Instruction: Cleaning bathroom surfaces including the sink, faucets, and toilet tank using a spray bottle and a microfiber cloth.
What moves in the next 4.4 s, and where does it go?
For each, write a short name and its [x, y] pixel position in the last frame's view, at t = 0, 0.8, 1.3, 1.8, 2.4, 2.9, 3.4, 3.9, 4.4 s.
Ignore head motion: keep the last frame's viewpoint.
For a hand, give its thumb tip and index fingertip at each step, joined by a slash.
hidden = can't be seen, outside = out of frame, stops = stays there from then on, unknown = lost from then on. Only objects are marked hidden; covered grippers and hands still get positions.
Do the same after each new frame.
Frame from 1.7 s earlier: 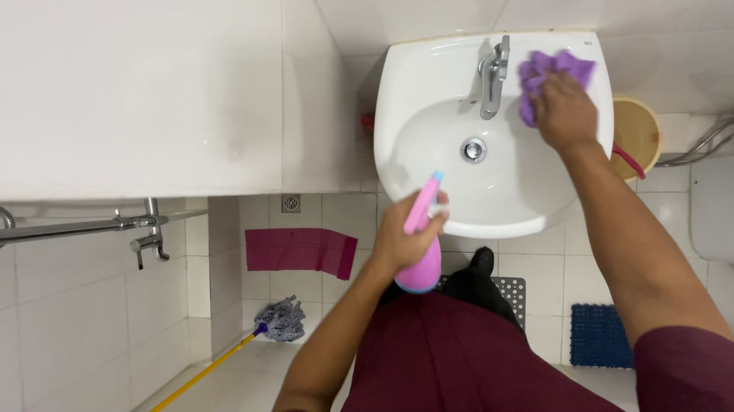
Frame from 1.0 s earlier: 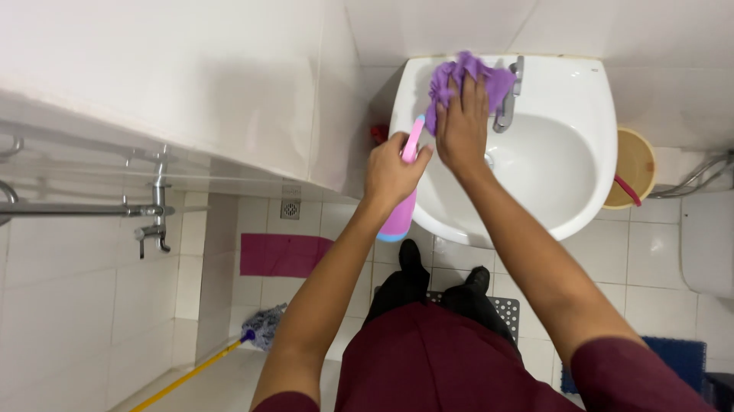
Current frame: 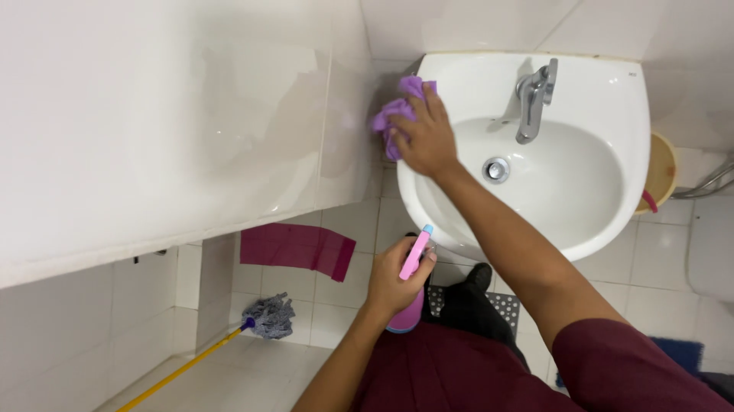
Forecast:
purple microfiber cloth: [401, 112] [434, 211] [461, 94] [589, 117] [546, 146] [477, 151] [504, 155] [513, 166] [492, 155]
left hand: [433, 255]/[427, 248] [441, 245]/[437, 237] [438, 255]/[437, 245] [427, 255]/[426, 245] [422, 248]/[419, 235] [427, 252]/[423, 239] [430, 253]/[428, 242] [438, 254]/[435, 239] [442, 258]/[441, 245]
right hand: [392, 134]/[387, 116] [438, 244]/[434, 207] [438, 106]/[454, 79] [537, 130]/[592, 102] [532, 175]/[533, 148] [450, 172]/[460, 143] [475, 173]/[483, 152] [497, 185]/[509, 151] [466, 167]/[485, 141]

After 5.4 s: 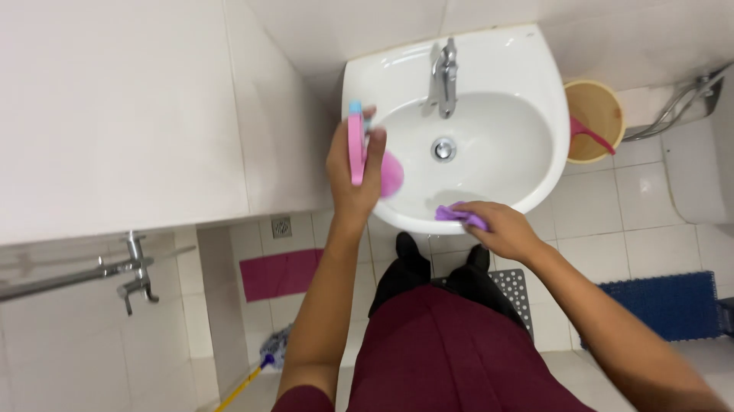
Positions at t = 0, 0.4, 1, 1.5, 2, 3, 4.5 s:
pink spray bottle: [376, 160] [397, 71] stops
purple microfiber cloth: [461, 216] [529, 213] [483, 175] [526, 188] [530, 188] [508, 153] [486, 136]
left hand: [380, 130]/[369, 110] [418, 47]/[373, 19] [461, 167]/[455, 157] [455, 177]/[432, 152] [486, 212]/[472, 199] [447, 144]/[440, 130] [419, 166]/[415, 150]
right hand: [467, 228]/[455, 206] [552, 196]/[537, 180] [538, 150]/[522, 157] [596, 158]/[563, 145] [564, 153]/[549, 151] [557, 123]/[549, 99] [552, 129]/[546, 114]

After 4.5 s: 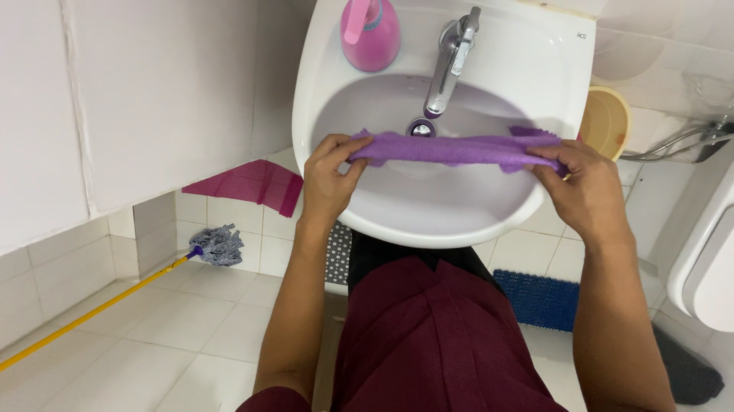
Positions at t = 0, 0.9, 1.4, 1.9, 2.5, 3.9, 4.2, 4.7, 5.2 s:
purple microfiber cloth: [454, 150] [466, 178] [468, 204] [434, 226] [422, 240] [464, 176] [444, 183] [442, 193] [452, 206]
left hand: [369, 158]/[371, 139] [461, 172]/[460, 162] [475, 239]/[480, 213] [440, 235]/[459, 218] [405, 173]/[422, 167] [411, 168]/[417, 160] [396, 156]/[393, 164] [415, 197]/[431, 176] [431, 234]/[430, 220]
right hand: [528, 168]/[530, 148] [477, 176]/[479, 159] [474, 217]/[482, 204] [445, 244]/[452, 218] [430, 343]/[434, 326] [516, 168]/[518, 153] [500, 174]/[476, 158] [473, 194]/[470, 183] [489, 219]/[480, 214]

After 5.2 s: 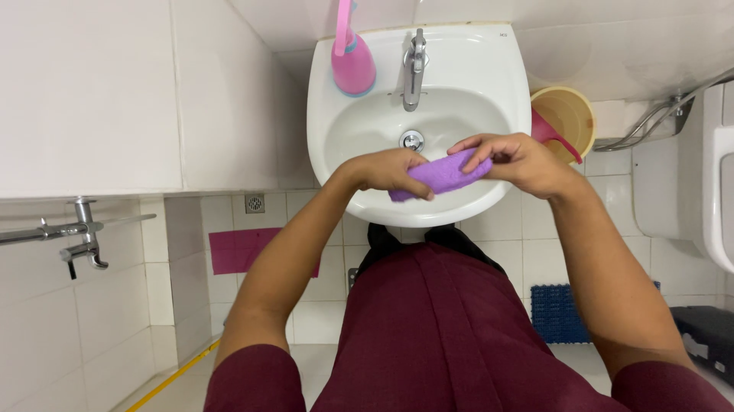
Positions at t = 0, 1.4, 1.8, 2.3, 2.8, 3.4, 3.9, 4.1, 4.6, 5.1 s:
purple microfiber cloth: [443, 173] [432, 152] [441, 149] [439, 115] [417, 112] [443, 146] [431, 121] [437, 124] [457, 128] [456, 140]
left hand: [432, 200]/[429, 195] [427, 161]/[419, 170] [420, 132]/[419, 131] [447, 123]/[431, 139] [417, 90]/[402, 130] [420, 138]/[424, 125] [447, 140]/[433, 148] [445, 130]/[427, 145] [426, 123]/[438, 118] [457, 133]/[451, 126]
right hand: [475, 173]/[467, 171] [439, 178]/[434, 162] [439, 148]/[422, 169] [433, 77]/[456, 97] [423, 85]/[438, 90] [438, 167]/[413, 163] [424, 94]/[422, 84] [433, 97]/[431, 94] [449, 155]/[440, 127] [457, 144]/[456, 134]

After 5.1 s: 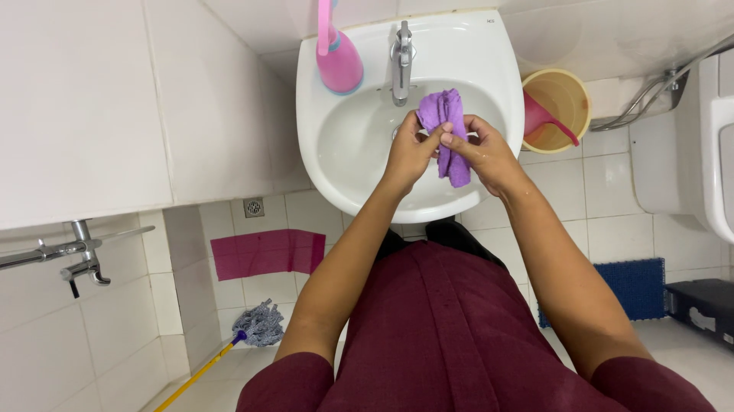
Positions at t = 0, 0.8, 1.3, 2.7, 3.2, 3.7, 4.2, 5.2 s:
pink spray bottle: [337, 54] [337, 54] [337, 54] [323, 84] [315, 147] [300, 173] [289, 216] [301, 214]
purple microfiber cloth: [447, 133] [442, 144] [447, 145] [499, 129] [490, 66] [411, 187] [385, 126] [385, 128]
left hand: [447, 126]/[441, 119] [438, 144]/[430, 127] [418, 137]/[411, 113] [350, 99]/[309, 71] [346, 163]/[303, 134] [327, 184]/[297, 164] [320, 226]/[298, 210] [331, 225]/[303, 205]
right hand: [448, 137]/[447, 127] [444, 143]/[451, 122] [475, 129]/[451, 129] [488, 146]/[518, 110] [467, 105]/[500, 48] [383, 192]/[378, 180] [376, 150]/[367, 126] [363, 153]/[385, 116]

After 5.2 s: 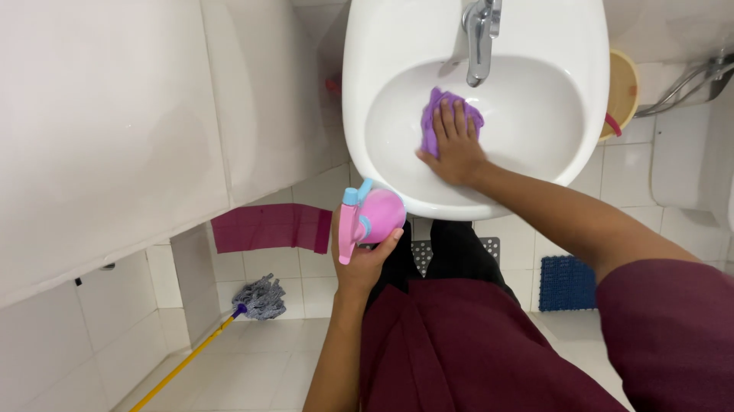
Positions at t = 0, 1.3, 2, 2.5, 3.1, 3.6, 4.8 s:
pink spray bottle: [372, 217] [385, 222] [407, 213] [404, 216] [397, 213] stops
purple microfiber cloth: [450, 119] [439, 121] [468, 157] [482, 157] [469, 158] [463, 121] [401, 154]
left hand: [400, 231]/[367, 204] [416, 235]/[385, 209] [435, 229]/[399, 196] [430, 232]/[390, 198] [424, 225]/[385, 196] stops
right hand: [421, 145]/[451, 104] [418, 142]/[425, 109] [457, 149]/[455, 128] [487, 161]/[496, 141] [471, 140]/[455, 130] [433, 144]/[460, 107] [400, 185]/[396, 151]

